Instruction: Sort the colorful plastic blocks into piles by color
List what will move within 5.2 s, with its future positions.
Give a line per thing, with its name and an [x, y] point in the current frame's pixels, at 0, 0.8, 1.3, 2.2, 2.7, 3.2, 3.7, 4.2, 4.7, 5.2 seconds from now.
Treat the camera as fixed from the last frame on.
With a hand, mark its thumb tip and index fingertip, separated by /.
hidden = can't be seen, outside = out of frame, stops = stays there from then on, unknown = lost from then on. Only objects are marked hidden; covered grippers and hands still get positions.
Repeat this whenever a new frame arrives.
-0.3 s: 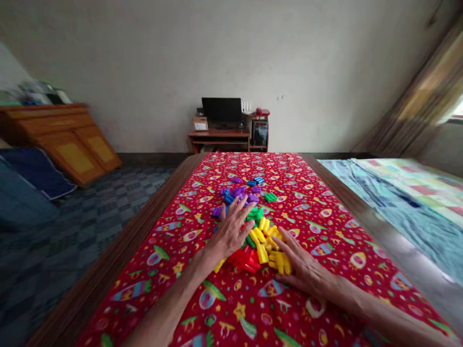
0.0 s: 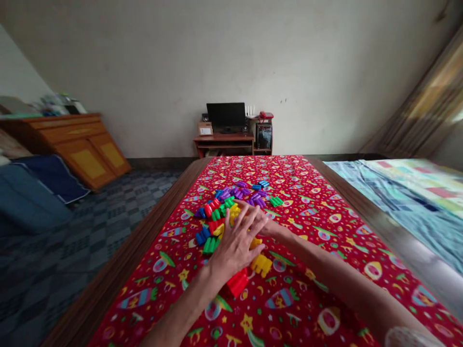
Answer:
left hand: [263, 243]/[269, 218] [199, 211]/[199, 199] [190, 211]/[190, 201] [226, 246]/[232, 227] [230, 257]/[236, 238] [204, 199]/[210, 199] [206, 243]/[212, 225] [195, 248]/[197, 225] [170, 277]/[178, 246] outside/[176, 309]
right hand: [239, 224]/[233, 206] [224, 193]/[219, 199] [204, 195]/[205, 204] [237, 225]/[230, 204] [250, 269]/[237, 240] [252, 212]/[248, 204] [269, 282]/[247, 247] [237, 316]/[216, 280] [216, 299]/[206, 280] [216, 260]/[203, 254]

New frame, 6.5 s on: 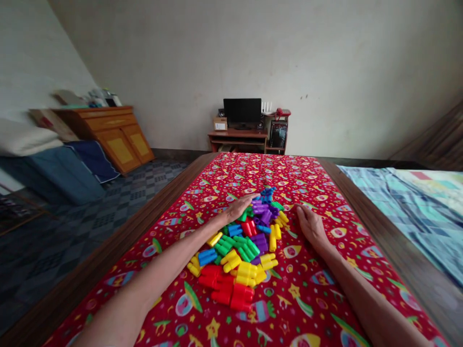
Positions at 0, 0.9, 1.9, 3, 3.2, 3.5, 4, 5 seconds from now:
blue plastic block: hidden hidden hidden hidden [300, 213] [299, 212] [328, 195] [331, 197]
blue plastic block: hidden [321, 245] [332, 264] [332, 264] [332, 264] [332, 264] [332, 264] hidden
left hand: [252, 198]/[260, 196] [238, 215]/[245, 205] [240, 200]/[240, 193] [275, 196]/[278, 195] [281, 212]/[283, 211] [256, 199]/[262, 200] [249, 196]/[256, 201] [256, 202]/[264, 203]
right hand: [298, 208]/[294, 206] [319, 198]/[300, 200] [308, 201]/[290, 202] [294, 208]/[284, 207] [290, 217]/[287, 217] [291, 215]/[292, 221] [320, 197]/[318, 196] [299, 261]/[294, 233]

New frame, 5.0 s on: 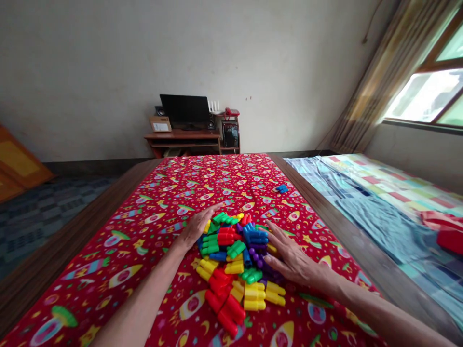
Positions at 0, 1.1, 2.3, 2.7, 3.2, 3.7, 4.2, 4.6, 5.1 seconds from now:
blue plastic block: hidden [218, 221] [218, 221] [217, 223] [274, 186] hidden hidden hidden hidden
blue plastic block: hidden [254, 237] [254, 237] [254, 237] [254, 237] [254, 237] [257, 217] [278, 189] [278, 192]
blue plastic block: hidden [238, 258] [238, 258] [238, 258] [238, 258] [238, 258] [238, 258] [238, 258] [227, 260]
purple plastic block: hidden [229, 251] [229, 251] [229, 251] [229, 251] [229, 251] [229, 251] [229, 251] [209, 234]
right hand: [265, 258]/[258, 231] [282, 190]/[284, 193] [279, 189]/[277, 184] [221, 225]/[209, 216] [272, 182]/[269, 182] [262, 196]/[259, 199] [257, 209]/[253, 207] [281, 186]/[279, 185] [228, 270]/[224, 252]

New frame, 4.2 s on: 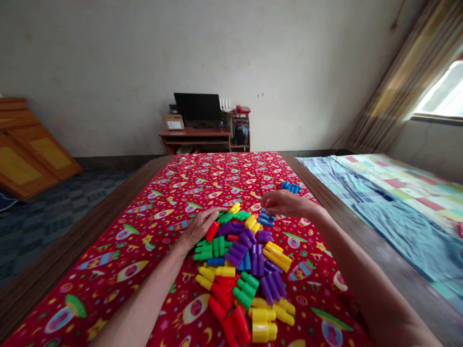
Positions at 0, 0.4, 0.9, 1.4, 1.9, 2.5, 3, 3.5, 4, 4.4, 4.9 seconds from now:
blue plastic block: [266, 219] [290, 190] [290, 193] hidden hidden hidden hidden hidden hidden hidden hidden
blue plastic block: [245, 262] [245, 262] [233, 262] [282, 182] hidden hidden hidden hidden hidden hidden hidden
blue plastic block: [216, 262] [216, 262] [216, 262] [216, 262] [216, 262] [216, 262] [198, 272] [222, 211] [283, 182] hidden hidden
purple plastic block: [237, 254] [237, 254] [215, 233] [249, 268] stops
left hand: [220, 212]/[227, 212] [220, 212]/[226, 211] [220, 212]/[227, 212] [220, 213]/[227, 211] [220, 213]/[227, 211] [220, 213]/[229, 212] [220, 213]/[230, 212] [216, 209]/[231, 215] [226, 221]/[234, 218] stops
right hand: [266, 211]/[263, 208] [292, 186]/[291, 185] [234, 273]/[230, 254] [281, 185]/[279, 182] [287, 180]/[283, 178] [217, 258]/[233, 256] [211, 270]/[214, 267] [230, 208]/[231, 219] [284, 184]/[284, 187] [280, 182]/[276, 186] [229, 251]/[227, 247]

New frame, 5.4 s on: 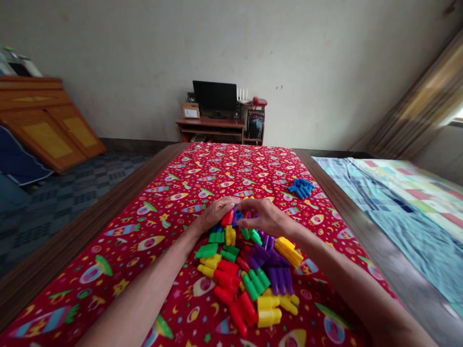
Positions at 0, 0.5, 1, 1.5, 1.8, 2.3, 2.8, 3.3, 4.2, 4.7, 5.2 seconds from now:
blue plastic block: [238, 216] [249, 196] [269, 178] [294, 188] hidden hidden hidden hidden hidden hidden hidden
blue plastic block: hidden hidden hidden [215, 227] [221, 225] [228, 224] [250, 197] [317, 183] [314, 186] hidden hidden
blue plastic block: hidden hidden hidden hidden hidden hidden hidden hidden [229, 219] [244, 203] [295, 184]
green plastic block: hidden [239, 205] [242, 211] [246, 222] [246, 222] hidden hidden hidden hidden hidden hidden
green plastic block: hidden hidden hidden [220, 237] [220, 237] [221, 237] [236, 204] [226, 208] hidden hidden hidden
left hand: [236, 205]/[243, 207] [247, 207]/[247, 203] [253, 215]/[247, 210] [213, 214]/[203, 219] [219, 231]/[212, 230] [227, 230]/[229, 215] [242, 211]/[238, 201] [226, 208]/[232, 208] [232, 220]/[233, 220] [246, 204]/[239, 199] [244, 217]/[238, 225]
right hand: [238, 225]/[236, 217] [251, 200]/[253, 192] [267, 182]/[269, 176] [297, 186]/[294, 188] [285, 182]/[285, 190] [242, 219]/[244, 225] [251, 198]/[254, 206] [317, 183]/[317, 190] [315, 189]/[314, 189] [251, 208]/[244, 201] [293, 183]/[292, 182]

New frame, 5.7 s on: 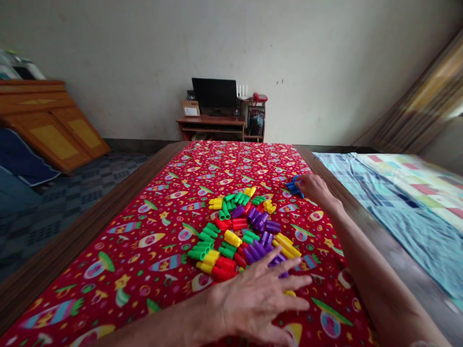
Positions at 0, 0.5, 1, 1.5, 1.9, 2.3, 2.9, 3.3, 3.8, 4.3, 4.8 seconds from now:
purple plastic block: hidden hidden hidden [227, 222] [273, 180] [263, 180] stops
purple plastic block: hidden hidden [217, 206] [220, 209] [218, 196] [236, 201] [266, 182] [265, 188] [265, 188] hidden hidden
purple plastic block: hidden hidden hidden hidden hidden hidden [244, 221] [240, 216] [235, 209] [235, 201] [233, 211]
purple plastic block: hidden hidden hidden hidden hidden hidden [253, 229] [251, 221] [248, 211] [254, 196] [253, 191]
green plastic block: [200, 251] [179, 251] [174, 251] [174, 251] [174, 251] hidden hidden hidden hidden hidden hidden
yellow plastic block: [273, 273] [261, 250] [264, 254] stops
yellow plastic block: [208, 261] [189, 253] [182, 267] stops
red plastic block: [231, 291] [224, 277] [223, 284] stops
left hand: [297, 332]/[308, 297] [264, 258]/[271, 248] [219, 198]/[223, 192] [227, 212]/[228, 210] [221, 199]/[224, 190] [233, 206]/[239, 186] [233, 214]/[235, 204] [230, 223]/[231, 214] [240, 209]/[237, 209] [234, 203]/[231, 205] [244, 210]/[239, 215]
right hand: [297, 183]/[296, 184] [260, 194]/[252, 190] [246, 204]/[239, 204] [235, 225]/[232, 222] [274, 185]/[272, 184] [252, 197]/[246, 195] [273, 187]/[267, 181] [241, 232]/[238, 224] [243, 216]/[242, 209] [253, 190]/[255, 195] [257, 185]/[258, 191]

